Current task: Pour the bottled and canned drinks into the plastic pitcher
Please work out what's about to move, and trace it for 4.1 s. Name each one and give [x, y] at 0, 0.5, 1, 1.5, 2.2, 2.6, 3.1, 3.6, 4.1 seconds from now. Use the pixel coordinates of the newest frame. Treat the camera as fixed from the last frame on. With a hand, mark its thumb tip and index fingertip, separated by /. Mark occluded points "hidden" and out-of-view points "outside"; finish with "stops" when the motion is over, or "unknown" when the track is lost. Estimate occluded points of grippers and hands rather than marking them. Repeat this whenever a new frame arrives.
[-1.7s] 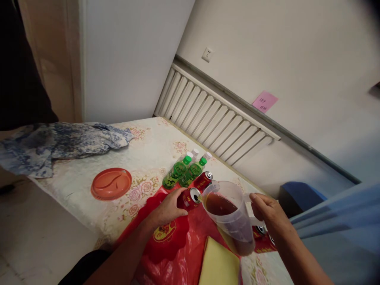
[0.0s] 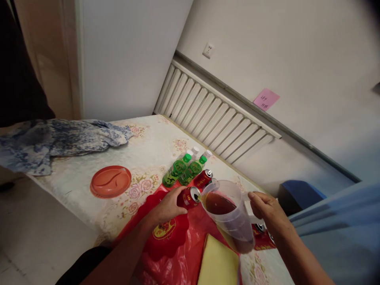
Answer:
clear plastic pitcher: [229, 216] [227, 217] [223, 211] [218, 202] [219, 209] [221, 210] [223, 206] stops
red drink can: [189, 197] [189, 198] [188, 196] [188, 196] [188, 196] [186, 204] [208, 237] outside outside
left hand: [184, 210]/[191, 188] [184, 210]/[190, 189] [183, 209]/[188, 187] [183, 208]/[188, 187] [184, 209]/[189, 187] [183, 219]/[187, 193] [206, 260]/[207, 221] outside/[262, 279] [239, 284]/[235, 258]
right hand: [247, 192]/[258, 210] [246, 194]/[257, 210] [257, 197]/[258, 218] [251, 200]/[244, 214] [252, 209]/[246, 220] [245, 217]/[246, 222] [240, 264]/[239, 255] outside/[252, 269] outside/[281, 282]

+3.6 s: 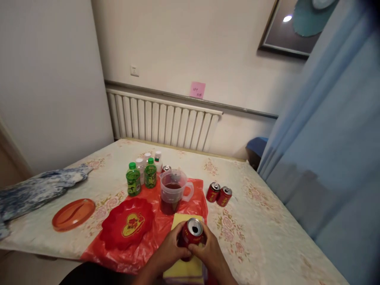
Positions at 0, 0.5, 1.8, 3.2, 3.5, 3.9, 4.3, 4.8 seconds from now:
red drink can: [191, 237] [218, 234] [238, 199] stops
left hand: [189, 255]/[195, 224] [195, 238]/[194, 222] [189, 235]/[189, 228] stops
right hand: [191, 247]/[192, 221] [218, 237]/[221, 220] [235, 199]/[241, 194] [232, 205]/[236, 202] stops

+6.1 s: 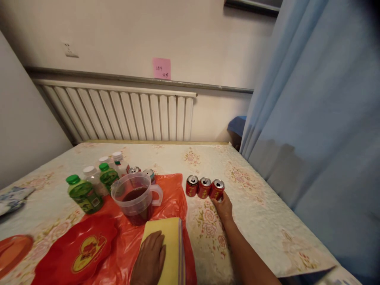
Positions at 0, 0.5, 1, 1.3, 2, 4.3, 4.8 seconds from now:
left hand: [163, 247]/[164, 237] [163, 246]/[164, 237] [163, 246]/[164, 237] [163, 246]/[164, 238] [160, 248]/[165, 239] [102, 211]/[105, 211] [104, 213]/[106, 212]
right hand: [213, 197]/[218, 191] [213, 198]/[217, 191] [213, 197]/[218, 191] [214, 200]/[220, 190] [217, 215]/[222, 207] [153, 181]/[157, 173] unknown

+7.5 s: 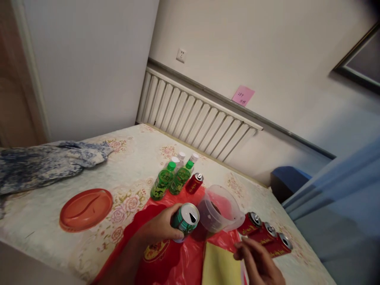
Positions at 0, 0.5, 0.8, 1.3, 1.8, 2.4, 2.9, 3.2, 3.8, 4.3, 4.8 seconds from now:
clear plastic pitcher: [216, 211] [215, 212] [213, 212] [213, 206] [220, 217] [216, 227] stops
green drink can: [185, 220] [182, 215] [180, 213] [175, 209] stops
left hand: [180, 238]/[191, 210] [180, 230]/[186, 206] [177, 229]/[184, 204] [173, 225]/[180, 201] stops
right hand: [243, 246]/[241, 239] [246, 221]/[239, 217] [241, 209]/[239, 224] [241, 196]/[245, 212] [245, 193]/[253, 213] [235, 200]/[248, 215] [232, 200]/[246, 214] [232, 199]/[246, 213] stops

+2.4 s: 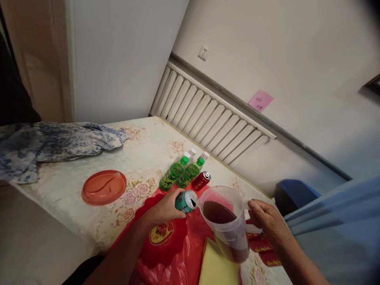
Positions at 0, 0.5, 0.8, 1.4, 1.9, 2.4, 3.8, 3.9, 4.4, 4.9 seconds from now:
right hand: [247, 200]/[258, 217] [244, 200]/[255, 216] [243, 200]/[255, 215] [241, 199]/[254, 213] stops

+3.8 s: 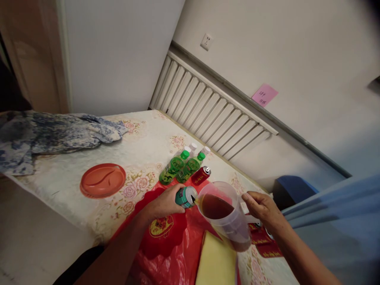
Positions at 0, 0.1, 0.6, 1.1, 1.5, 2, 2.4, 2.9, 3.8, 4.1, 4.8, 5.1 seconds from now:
clear plastic pitcher: [224, 216] [224, 216] [223, 216] [223, 216] [222, 215] [222, 206] [221, 203] [224, 208] [225, 204] stops
green drink can: [186, 197] [186, 197] [185, 198] [185, 198] [185, 198] [185, 195] [186, 196] [188, 200] [242, 283] outside [298, 282] [293, 265]
left hand: [182, 210]/[189, 192] [182, 210]/[189, 192] [182, 210]/[189, 192] [182, 210]/[189, 192] [183, 210]/[189, 193] [182, 208]/[188, 190] [183, 209]/[189, 190] [184, 213]/[193, 193] outside/[243, 266] outside [227, 263]/[226, 260] [224, 263]/[223, 258]
right hand: [240, 194]/[254, 207] [240, 194]/[254, 207] [239, 195]/[254, 207] [239, 194]/[253, 207] [239, 195]/[252, 209] [250, 195]/[249, 207] [247, 202]/[248, 211] [251, 208]/[241, 208] outside/[244, 263] outside/[262, 284] [298, 278]/[302, 276] [292, 260]/[297, 260]

